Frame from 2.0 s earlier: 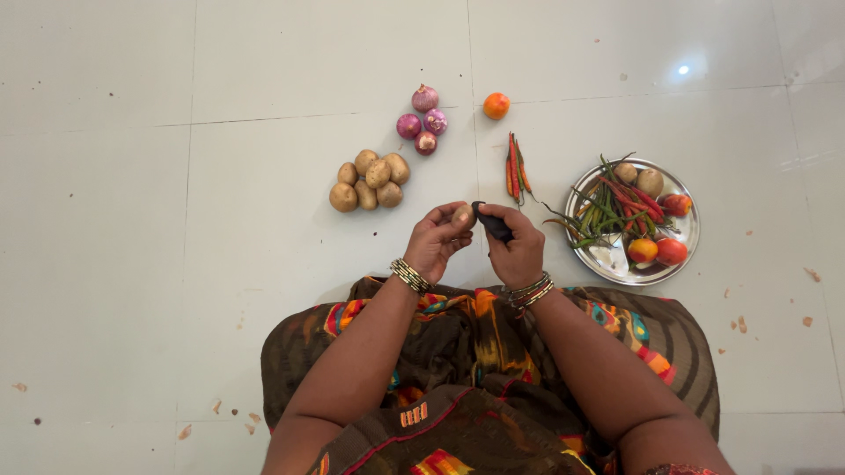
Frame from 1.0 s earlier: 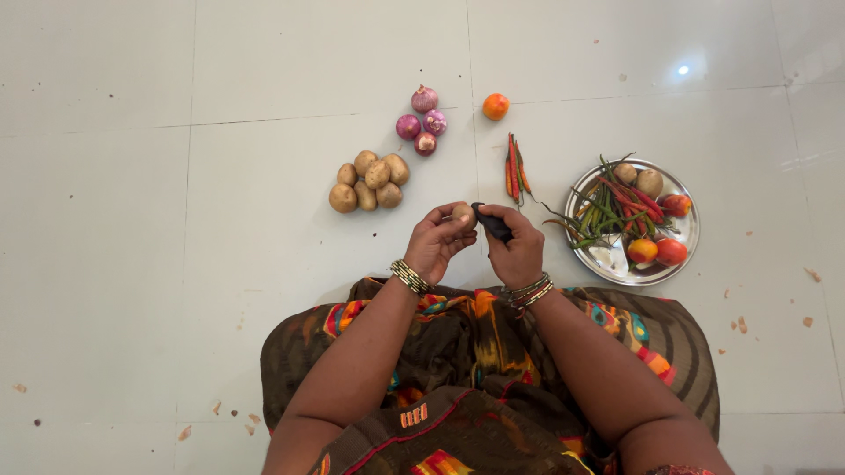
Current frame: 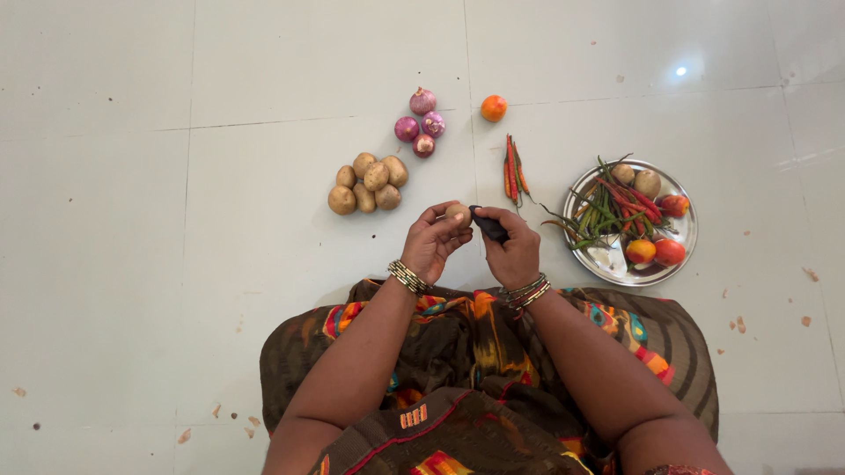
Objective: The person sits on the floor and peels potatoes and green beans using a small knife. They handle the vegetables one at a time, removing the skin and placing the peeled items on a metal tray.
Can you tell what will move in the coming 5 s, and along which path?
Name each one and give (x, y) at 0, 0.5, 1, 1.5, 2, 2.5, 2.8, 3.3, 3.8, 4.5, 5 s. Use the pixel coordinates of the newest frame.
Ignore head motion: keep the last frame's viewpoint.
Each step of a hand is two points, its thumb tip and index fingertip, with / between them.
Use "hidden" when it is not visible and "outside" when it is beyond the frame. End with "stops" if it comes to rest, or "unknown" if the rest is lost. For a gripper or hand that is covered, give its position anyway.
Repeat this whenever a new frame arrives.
black cloth: (490, 227) (486, 223) (478, 221) (476, 220) (477, 220) (490, 218) (489, 221) (490, 216) (481, 215) (479, 213) (477, 209)
left hand: (456, 216)/(457, 204) (455, 214)/(454, 206) (454, 211)/(448, 209) (455, 209)/(455, 205) (453, 203)/(453, 199) (447, 199)/(454, 198) (450, 199)/(456, 194) (454, 200)/(457, 194) (460, 206)/(460, 201) stops
right hand: (484, 228)/(482, 209) (481, 226)/(478, 208) (475, 223)/(472, 204) (477, 225)/(473, 204) (478, 225)/(472, 203) (490, 211)/(492, 193) (490, 213)/(485, 194) (488, 214)/(490, 195) (483, 214)/(476, 198) stops

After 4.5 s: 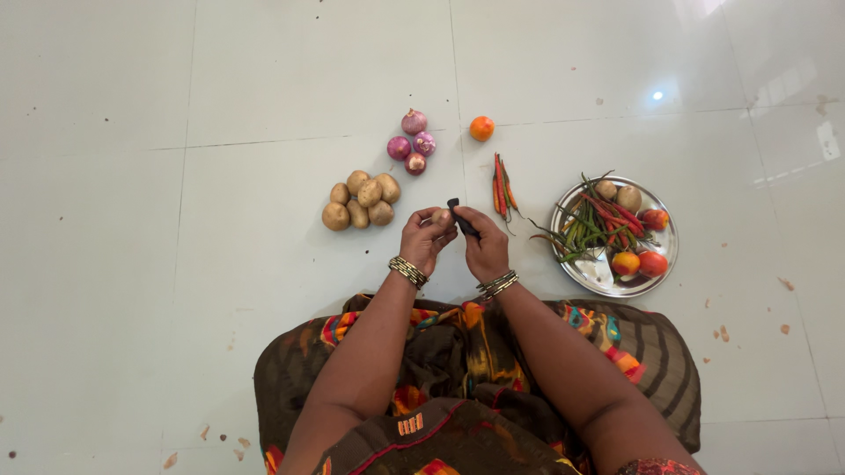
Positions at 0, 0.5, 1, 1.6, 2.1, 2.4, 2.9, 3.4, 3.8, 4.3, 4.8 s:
left hand: (445, 215)/(438, 210) (447, 218)/(441, 214) (451, 221)/(454, 216) (446, 217)/(450, 215) (442, 213)/(446, 212) (447, 220)/(449, 216) (442, 222)/(439, 218) (448, 225)/(445, 228) (448, 227)/(443, 228) (450, 227)/(450, 226) (443, 223)/(439, 221)

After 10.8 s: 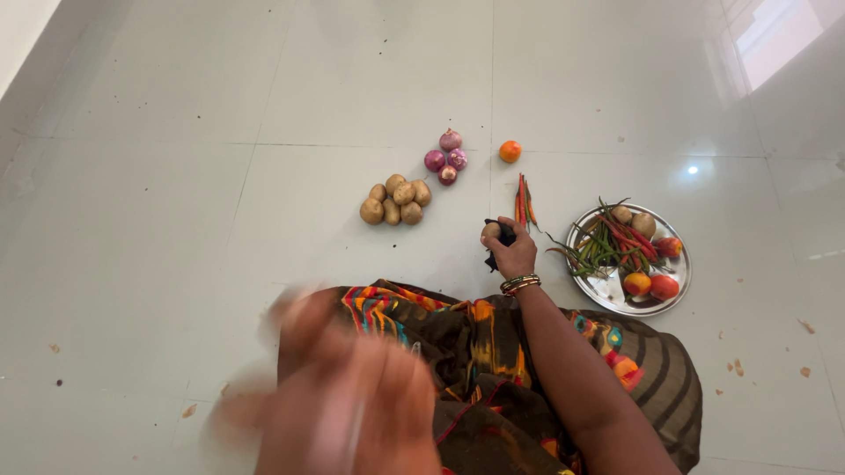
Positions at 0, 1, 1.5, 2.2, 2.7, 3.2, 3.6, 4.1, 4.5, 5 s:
small brown potato: (491, 234) (474, 234) (468, 237) stops
black cloth: (503, 239) (489, 227) (481, 227) stops
left hand: (487, 432)/(471, 420) (475, 227)/(476, 231) (468, 228)/(470, 233) (466, 227)/(464, 228) (465, 225)/(466, 227) (464, 225)/(466, 224) (463, 225)/(466, 221) (466, 229)/(465, 223) stops
right hand: (484, 237)/(500, 220) (491, 234)/(485, 216) stops

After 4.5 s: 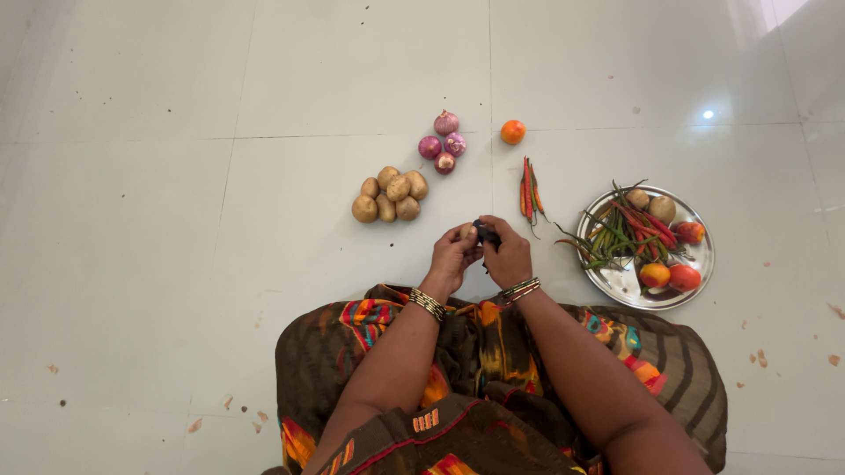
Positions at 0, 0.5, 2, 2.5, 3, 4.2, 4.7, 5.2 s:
small brown potato: (470, 235) (473, 235) (486, 236) (488, 239) (497, 232) (481, 213) (485, 217) (486, 220)
black cloth: (487, 236) (491, 236) (499, 243) (501, 246) (510, 240) (507, 221) stops
left hand: (473, 230)/(474, 226) (476, 233)/(474, 228) outside unknown
right hand: (487, 238)/(485, 217) (489, 237)/(489, 217) (481, 250)/(492, 227) (482, 254)/(492, 230) (492, 246)/(502, 222) (505, 218)/(503, 205) stops

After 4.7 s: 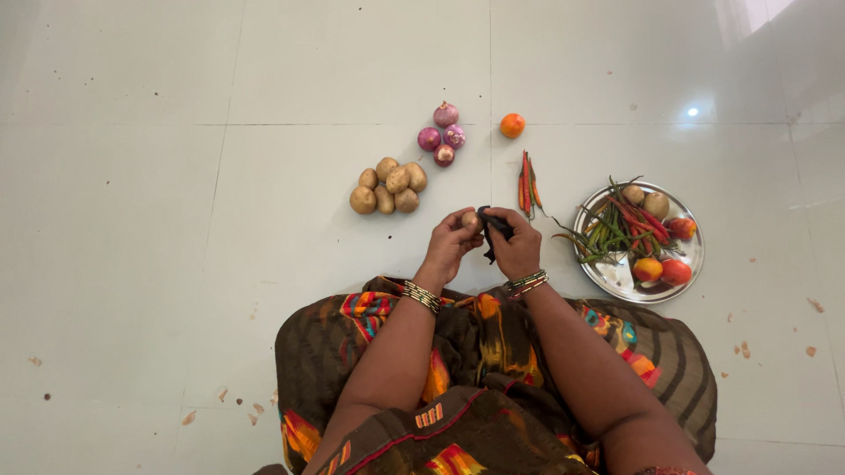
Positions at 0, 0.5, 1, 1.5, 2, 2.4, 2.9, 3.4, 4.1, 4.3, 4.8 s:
small brown potato: (471, 222) (472, 225) (471, 223) (467, 225) (471, 228) (385, 212) (314, 253) (345, 254) (477, 253) (479, 257) (510, 243)
black cloth: (495, 228) (496, 229) (495, 232) (492, 233) (493, 232) (522, 235) (536, 230) (531, 232) (494, 257) (492, 261) (528, 246)
left hand: (473, 221)/(475, 211) (473, 224)/(473, 216) (470, 222)/(466, 215) (468, 218)/(466, 217) (471, 221)/(467, 220) (384, 209)/(382, 205) (306, 247)/(308, 248) (341, 250)/(339, 245) (481, 242)/(477, 246) (480, 245)/(477, 254) (481, 294)/(457, 297)
right hand: (491, 223)/(491, 210) (491, 225)/(490, 212) (491, 227)/(489, 213) (488, 228)/(487, 215) (491, 231)/(488, 217) (525, 227)/(529, 215) (530, 223)/(540, 212) (527, 226)/(534, 217) (479, 261)/(486, 239) (475, 271)/(482, 243) (507, 242)/(520, 227)

